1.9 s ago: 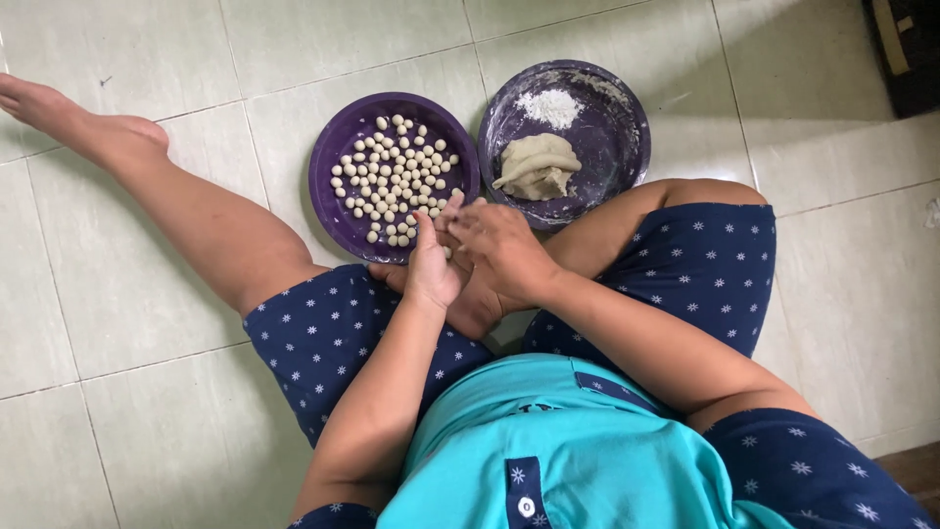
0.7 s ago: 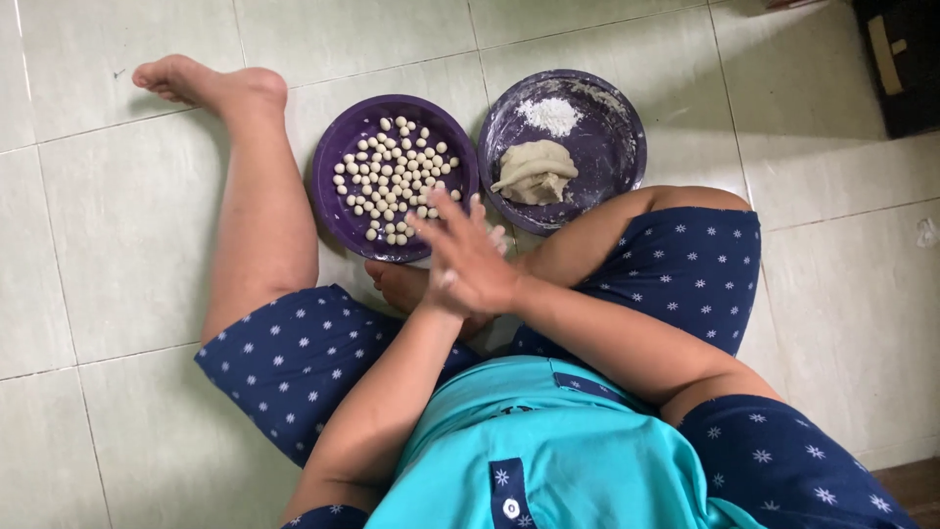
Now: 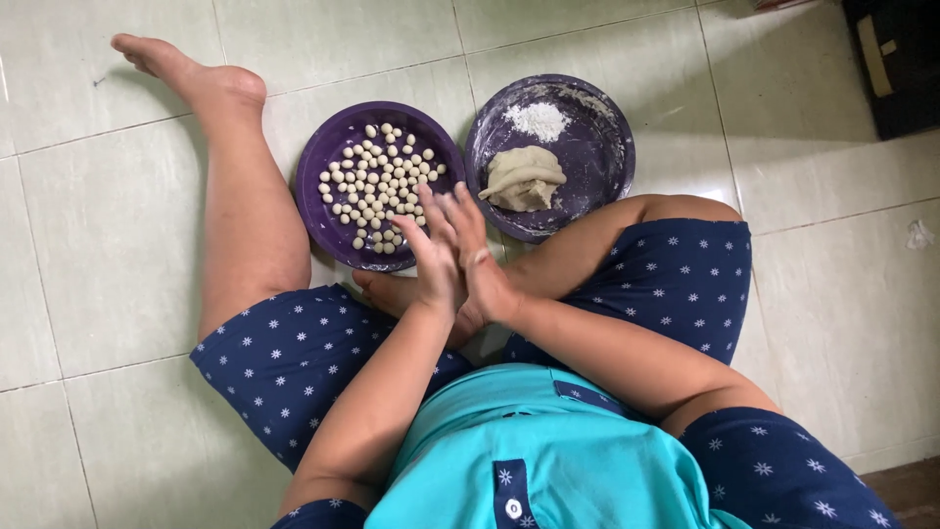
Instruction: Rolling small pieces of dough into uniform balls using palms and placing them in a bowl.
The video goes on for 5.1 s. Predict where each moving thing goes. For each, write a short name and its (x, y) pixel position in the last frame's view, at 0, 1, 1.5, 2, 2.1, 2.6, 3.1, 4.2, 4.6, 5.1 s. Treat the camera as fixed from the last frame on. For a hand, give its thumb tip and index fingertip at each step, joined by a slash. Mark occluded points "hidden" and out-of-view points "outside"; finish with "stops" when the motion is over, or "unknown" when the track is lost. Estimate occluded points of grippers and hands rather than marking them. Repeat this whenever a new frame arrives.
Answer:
small dough ball: hidden hidden hidden (490, 260) hidden hidden hidden hidden (470, 257) hidden
left hand: (394, 228)/(431, 189) (409, 233)/(443, 186) (422, 230)/(447, 186) (449, 238)/(451, 193) (429, 231)/(436, 186) (430, 235)/(438, 191) (423, 248)/(437, 202) (418, 236)/(451, 212) (449, 228)/(465, 233) (394, 216)/(392, 211)
right hand: (481, 251)/(445, 195) (480, 226)/(455, 188) (492, 224)/(471, 178) (541, 194)/(495, 149) (531, 206)/(487, 161) (523, 210)/(487, 166) (514, 212)/(484, 172) (473, 268)/(447, 204) (464, 200)/(470, 153) (518, 185)/(514, 154)

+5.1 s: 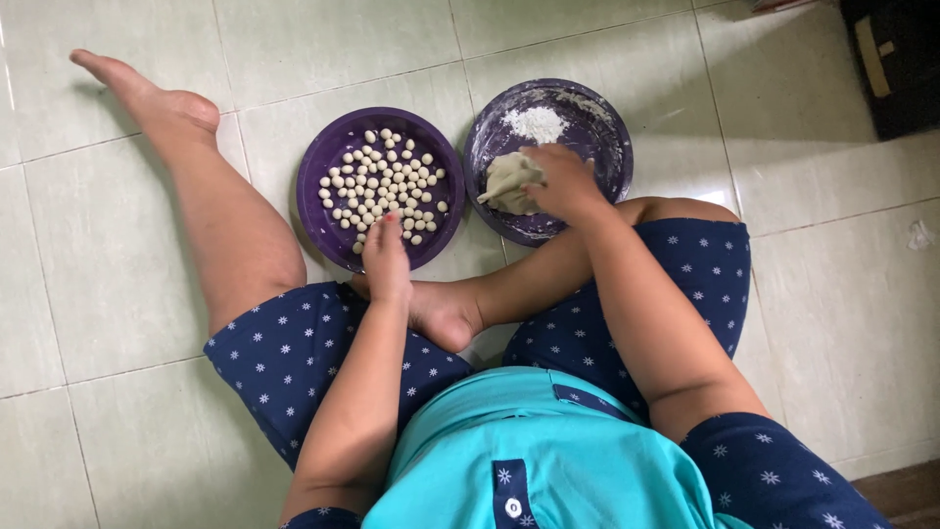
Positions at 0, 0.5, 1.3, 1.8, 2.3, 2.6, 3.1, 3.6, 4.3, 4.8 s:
small dough ball: hidden hidden (477, 198) (451, 213) (434, 246) hidden hidden hidden hidden hidden
left hand: (402, 215)/(400, 210) (491, 203)/(489, 183) (476, 197)/(476, 194) (413, 201)/(451, 203) (392, 212)/(436, 196) (422, 239)/(436, 202) (419, 211)/(448, 183) (411, 203)/(430, 169) (446, 201)/(456, 161) (427, 213)/(445, 175)
right hand: (526, 185)/(523, 154) (507, 199)/(498, 183) (499, 196)/(494, 187) (456, 222)/(452, 202) (450, 249)/(434, 212) (462, 248)/(439, 194) (470, 258)/(432, 193) (471, 240)/(468, 179) (492, 197)/(482, 147) (522, 188)/(496, 143)

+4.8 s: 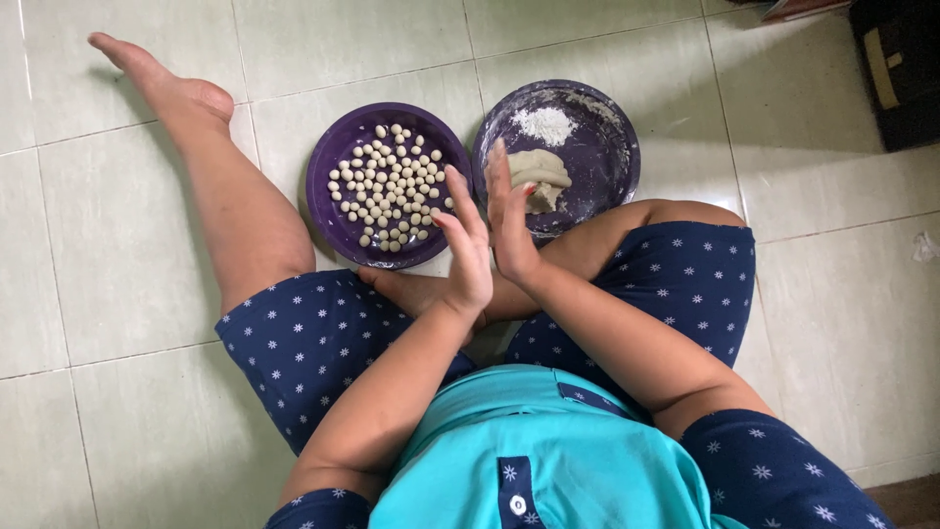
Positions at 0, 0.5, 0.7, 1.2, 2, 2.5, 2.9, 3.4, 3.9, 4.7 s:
small dough ball: hidden hidden hidden (495, 247) (480, 252) (482, 249) (465, 234) (448, 220) hidden hidden
left hand: (429, 211)/(448, 173) (424, 217)/(445, 167) (438, 220)/(455, 178) (443, 220)/(457, 180) (422, 208)/(440, 171) (418, 208)/(439, 168) (417, 208)/(456, 184) (440, 200)/(451, 198) (445, 242)/(427, 218) (497, 206)/(500, 199)
right hand: (525, 188)/(500, 142) (509, 194)/(493, 149) (534, 195)/(506, 137) (531, 190)/(498, 139) (511, 206)/(493, 162) (514, 218)/(486, 167) (497, 230)/(458, 173) (483, 186)/(475, 153) (532, 192)/(532, 163) (517, 204)/(508, 194)

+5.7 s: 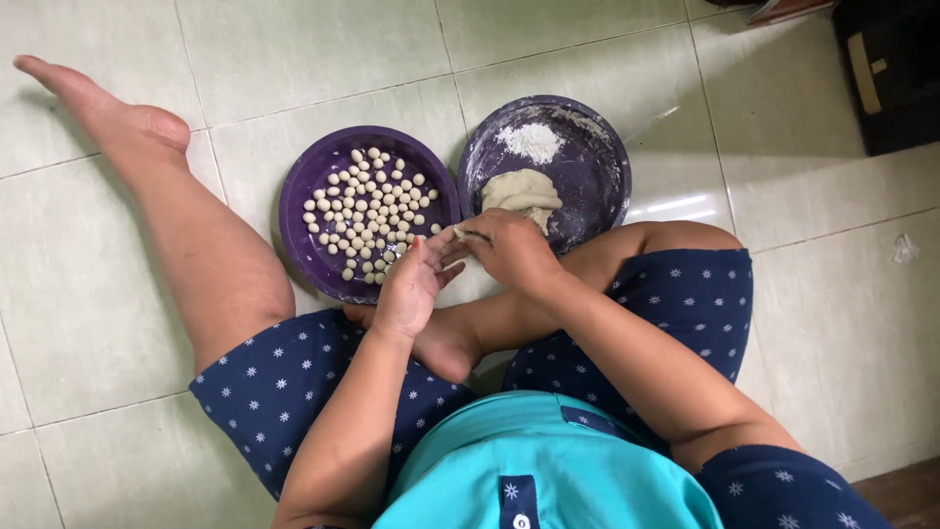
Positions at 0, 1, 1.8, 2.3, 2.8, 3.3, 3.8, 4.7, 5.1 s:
small dough ball: (458, 232) (448, 259) hidden hidden (463, 257) (453, 262) (444, 267) (450, 267) (453, 267)
left hand: (410, 234)/(453, 226) (377, 234)/(413, 195) (379, 236)/(407, 196) (387, 240)/(408, 199) (427, 254)/(443, 205) (416, 264)/(432, 207) (373, 251)/(396, 200) (397, 257)/(430, 202) (388, 250)/(424, 203)
right hand: (464, 240)/(459, 228) (455, 237)/(438, 193) (490, 215)/(453, 185) (474, 223)/(452, 189) (503, 205)/(472, 163) (496, 193)/(465, 161) (490, 206)/(444, 174) (485, 213)/(437, 179) (484, 229)/(438, 192)

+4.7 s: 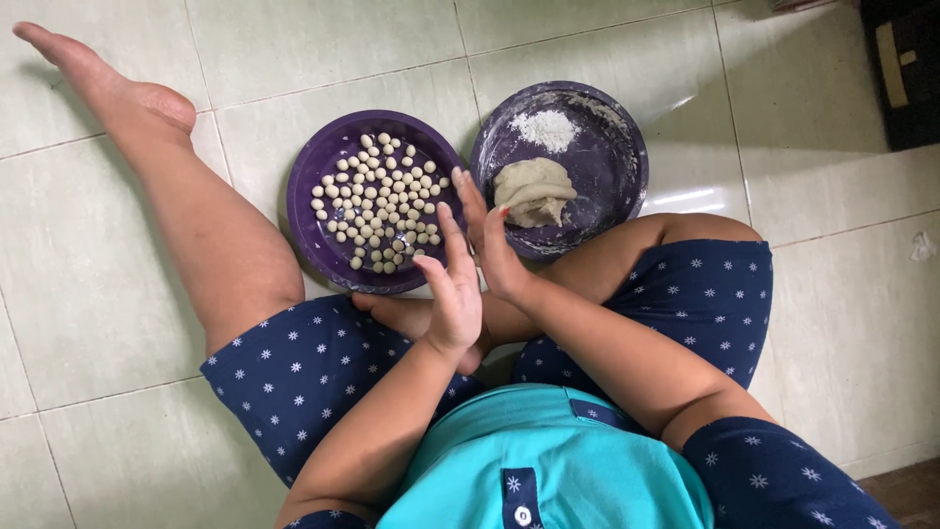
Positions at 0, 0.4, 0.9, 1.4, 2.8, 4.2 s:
small dough ball: (465, 265) (468, 265) (466, 268) (454, 239) hidden hidden
left hand: (413, 255)/(446, 197) (403, 247)/(439, 197) (404, 249)/(443, 207) (416, 226)/(445, 218) (479, 234)/(477, 229) (420, 253)/(470, 216)
right hand: (504, 211)/(454, 173) (502, 228)/(454, 186) (507, 242)/(446, 190) (504, 173)/(496, 142) (518, 231)/(508, 202) (519, 307)/(470, 227)

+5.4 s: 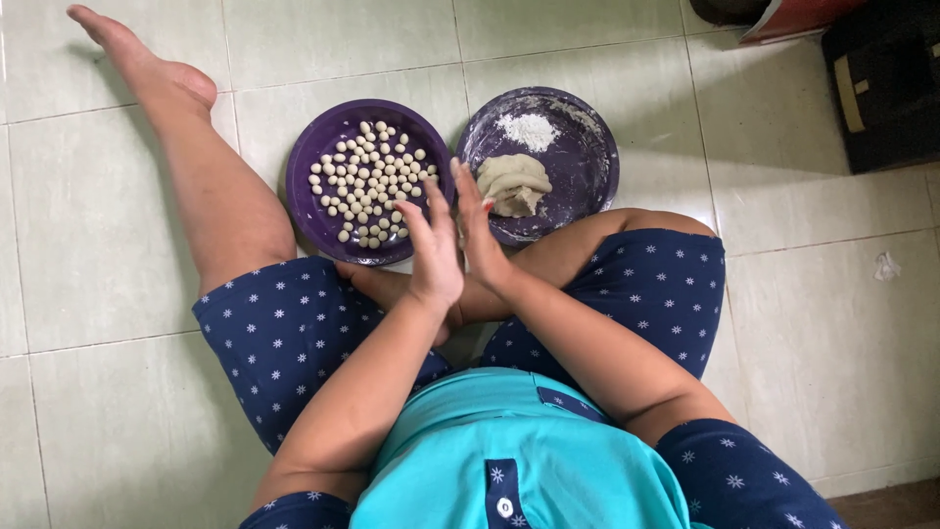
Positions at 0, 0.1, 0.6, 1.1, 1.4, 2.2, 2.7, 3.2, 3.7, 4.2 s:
small dough ball: hidden hidden hidden (460, 252) hidden hidden hidden hidden (467, 228) hidden
left hand: (396, 206)/(435, 175) (417, 214)/(449, 182) (402, 216)/(438, 174) (397, 217)/(421, 175) (440, 226)/(458, 194) (410, 216)/(439, 185) (403, 209)/(441, 187) (407, 214)/(456, 211) (421, 197)/(460, 209) (493, 208)/(478, 175)
right hand: (485, 202)/(453, 160) (491, 191)/(463, 150) (499, 199)/(468, 156) (484, 216)/(458, 175) (518, 183)/(499, 137) (492, 205)/(472, 162) (484, 224)/(448, 169) (468, 239)/(429, 181) (473, 201)/(452, 170) (522, 204)/(518, 167)

